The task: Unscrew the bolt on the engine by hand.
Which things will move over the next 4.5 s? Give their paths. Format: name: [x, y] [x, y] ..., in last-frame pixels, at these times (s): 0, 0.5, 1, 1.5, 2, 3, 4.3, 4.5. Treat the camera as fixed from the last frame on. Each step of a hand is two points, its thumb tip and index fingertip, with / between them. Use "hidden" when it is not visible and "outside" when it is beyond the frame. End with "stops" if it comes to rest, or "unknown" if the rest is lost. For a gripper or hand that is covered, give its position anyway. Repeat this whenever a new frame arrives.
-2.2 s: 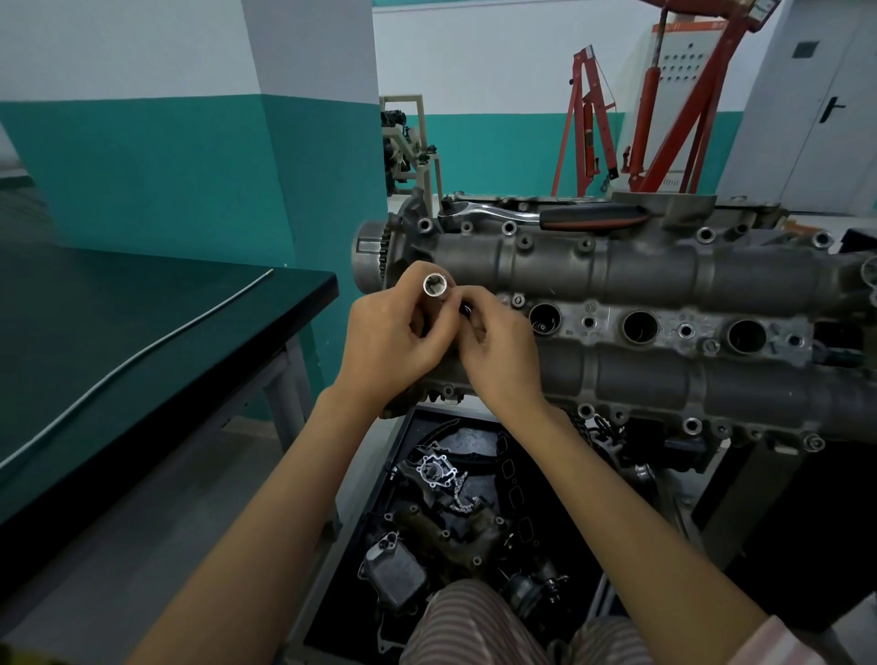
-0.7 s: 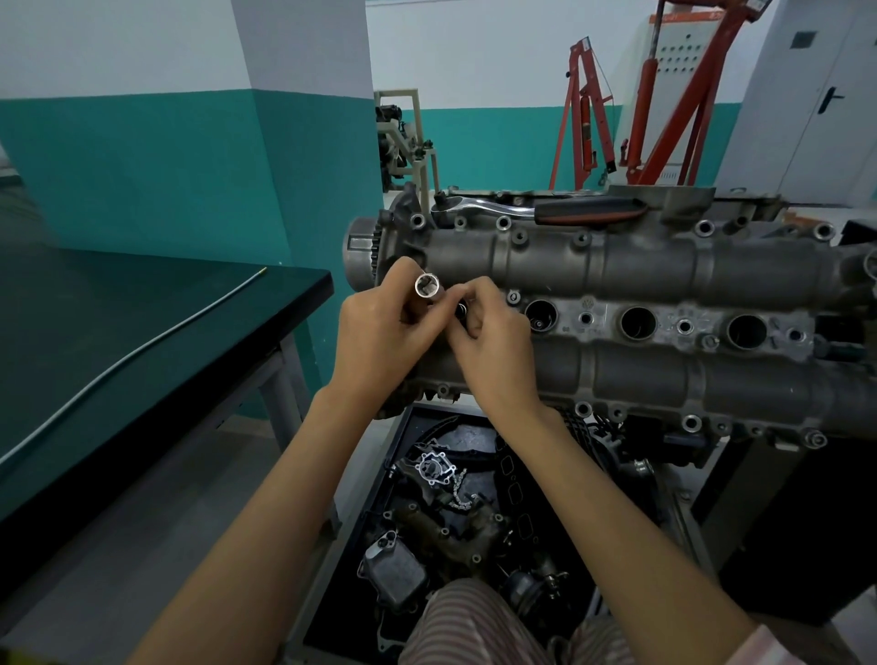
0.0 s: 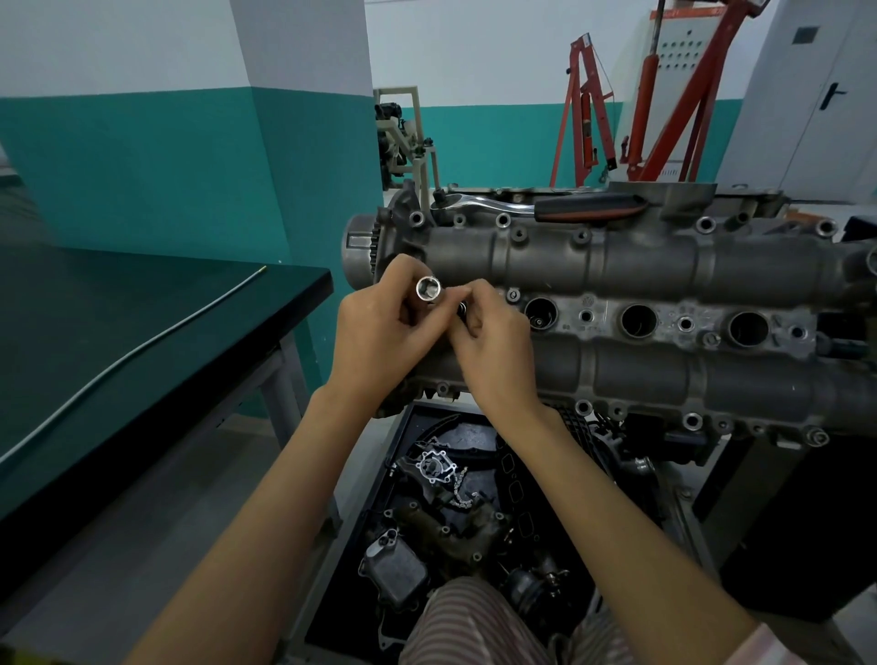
right hand: [445, 305]/[448, 303] [443, 304]/[448, 299] [440, 304]/[450, 304] [437, 305]/[446, 301] [437, 308]/[448, 299] [435, 309]/[446, 293] [445, 303]/[438, 281] [438, 307]/[441, 298]

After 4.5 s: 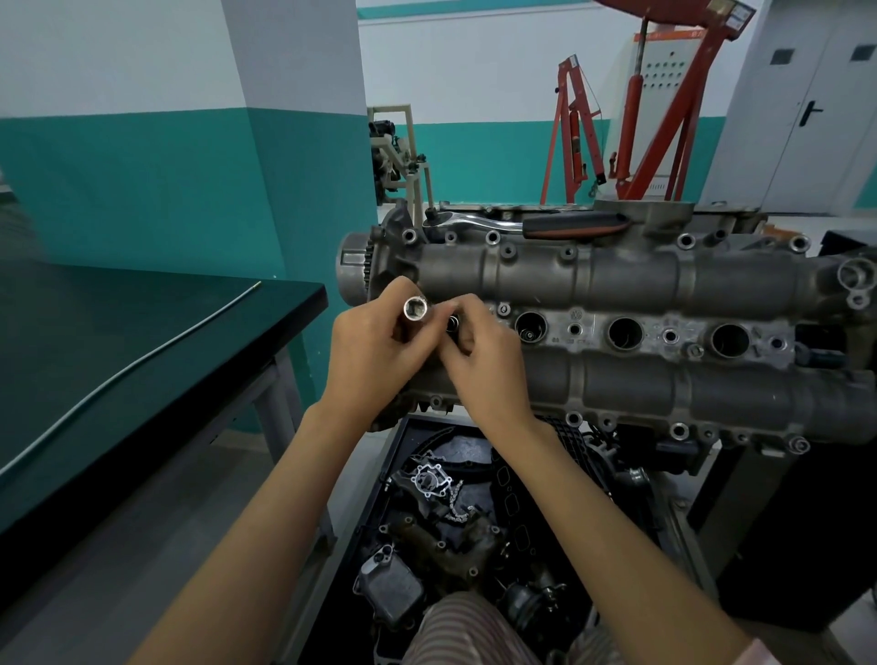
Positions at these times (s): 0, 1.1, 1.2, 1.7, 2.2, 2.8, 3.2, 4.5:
chrome socket extension bar: [415, 310] [418, 304] [417, 299] [420, 298] [419, 296] [424, 295] [413, 301] [412, 292]
left hand: [446, 300]/[417, 316] [445, 300]/[424, 309] [438, 300]/[432, 297] [440, 301]/[432, 296] [438, 301]/[432, 297] [439, 300]/[431, 296] [439, 301]/[429, 295] [434, 297]/[418, 305]
right hand: [430, 322]/[434, 313] [438, 317]/[432, 311] [439, 315]/[427, 299] [439, 316]/[429, 302] [438, 315]/[427, 301] [440, 316]/[427, 282] [438, 319]/[424, 298] [433, 316]/[437, 295]

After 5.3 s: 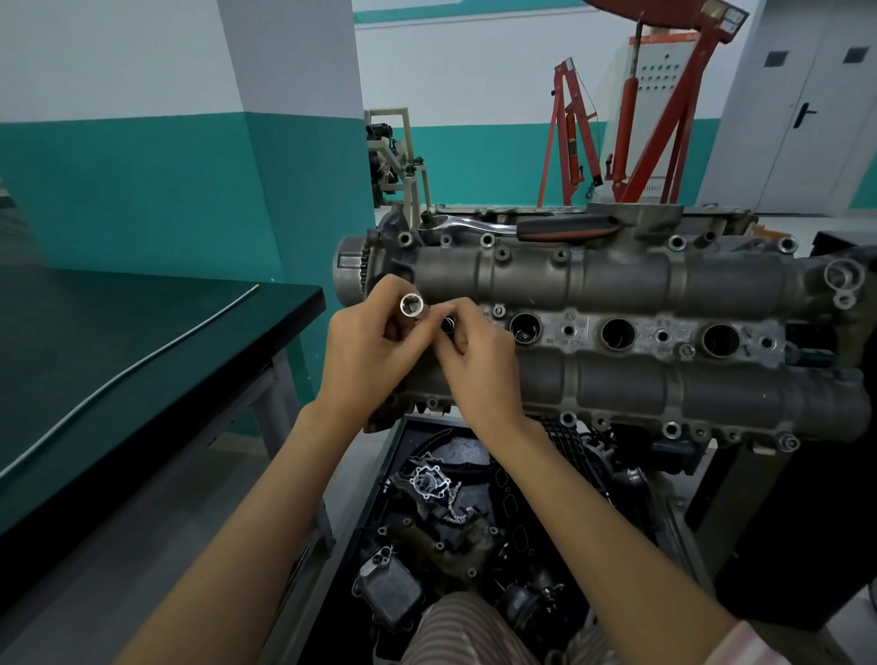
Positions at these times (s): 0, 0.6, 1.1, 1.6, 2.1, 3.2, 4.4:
left hand: [442, 303]/[414, 313] [438, 302]/[412, 313] [441, 304]/[408, 322] [440, 303]/[409, 320] [437, 301]/[408, 319] [443, 303]/[408, 319] [433, 304]/[430, 299]
right hand: [431, 320]/[432, 315] [433, 320]/[430, 310] [427, 321]/[434, 314] [423, 323]/[435, 295] [430, 321]/[431, 285] [430, 323]/[433, 309] [434, 320]/[424, 302]

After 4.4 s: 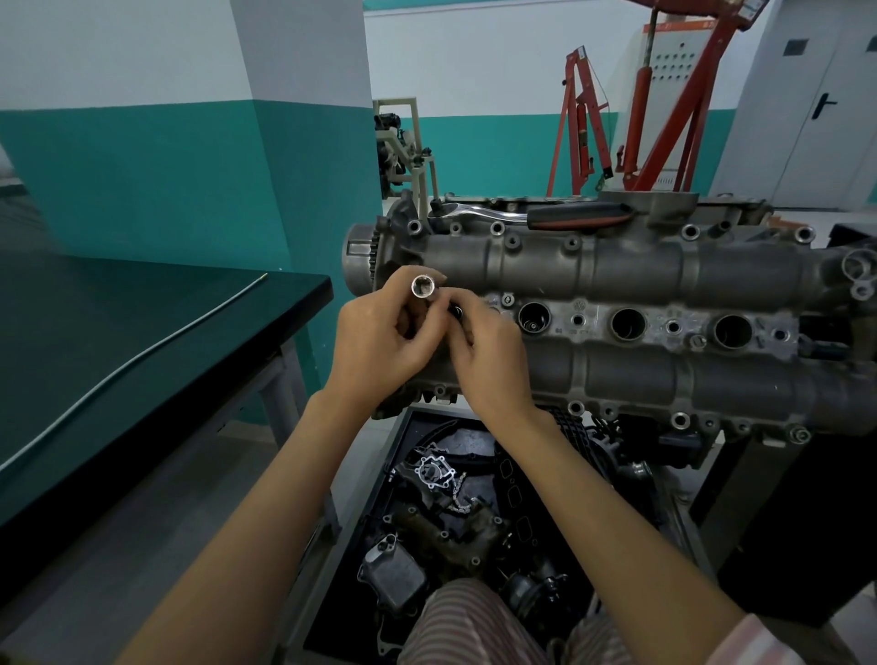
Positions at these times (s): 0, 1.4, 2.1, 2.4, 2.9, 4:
left hand: [442, 291]/[439, 287] [450, 289]/[416, 303] [455, 299]/[420, 303] [445, 289]/[418, 292] [438, 294]/[437, 272] [443, 292]/[426, 293]
right hand: [443, 307]/[432, 290] [438, 310]/[443, 308] [419, 318]/[445, 305] [434, 307]/[438, 301] [433, 307]/[440, 285] [434, 307]/[439, 302]

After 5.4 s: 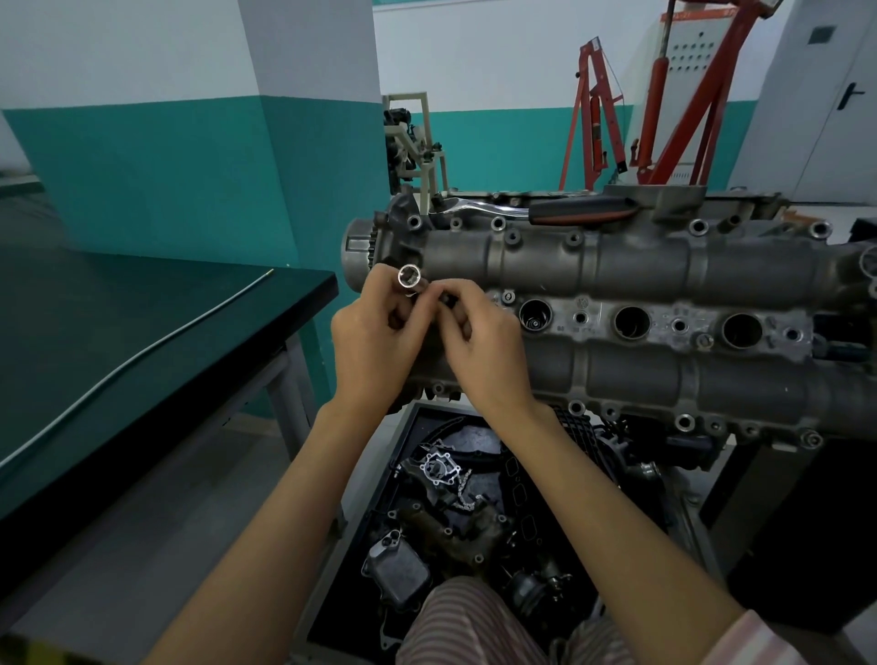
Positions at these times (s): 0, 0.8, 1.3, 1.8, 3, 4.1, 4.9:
left hand: [434, 283]/[411, 298] [438, 284]/[412, 296] [439, 286]/[412, 303] [439, 283]/[409, 303] [437, 285]/[414, 301] [439, 289]/[412, 307] [431, 294]/[427, 289]

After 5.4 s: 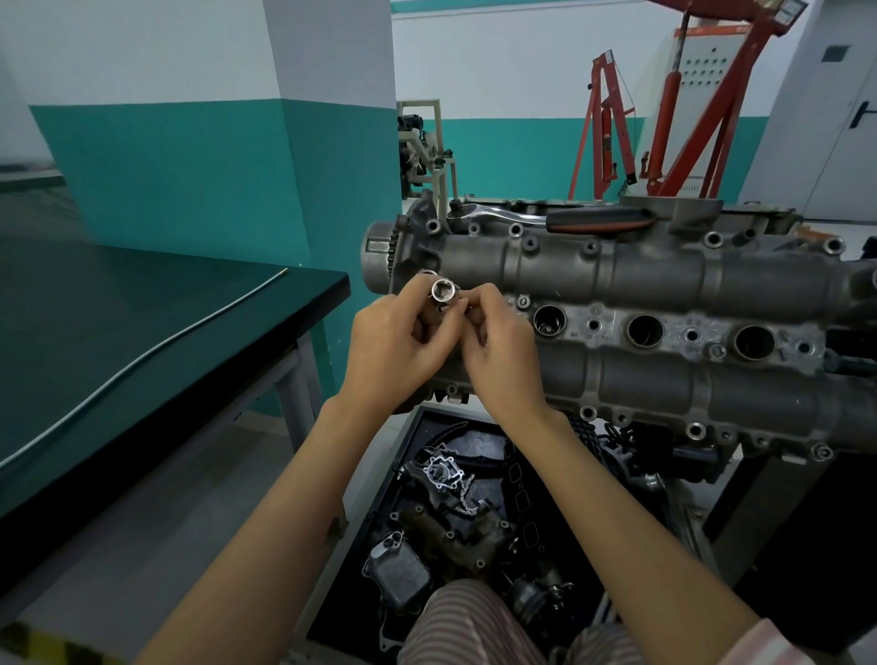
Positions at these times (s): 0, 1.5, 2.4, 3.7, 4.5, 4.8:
right hand: [454, 310]/[454, 307] [455, 309]/[456, 303] [448, 310]/[456, 287] [454, 310]/[455, 310] [454, 305]/[452, 299] [456, 306]/[446, 288]

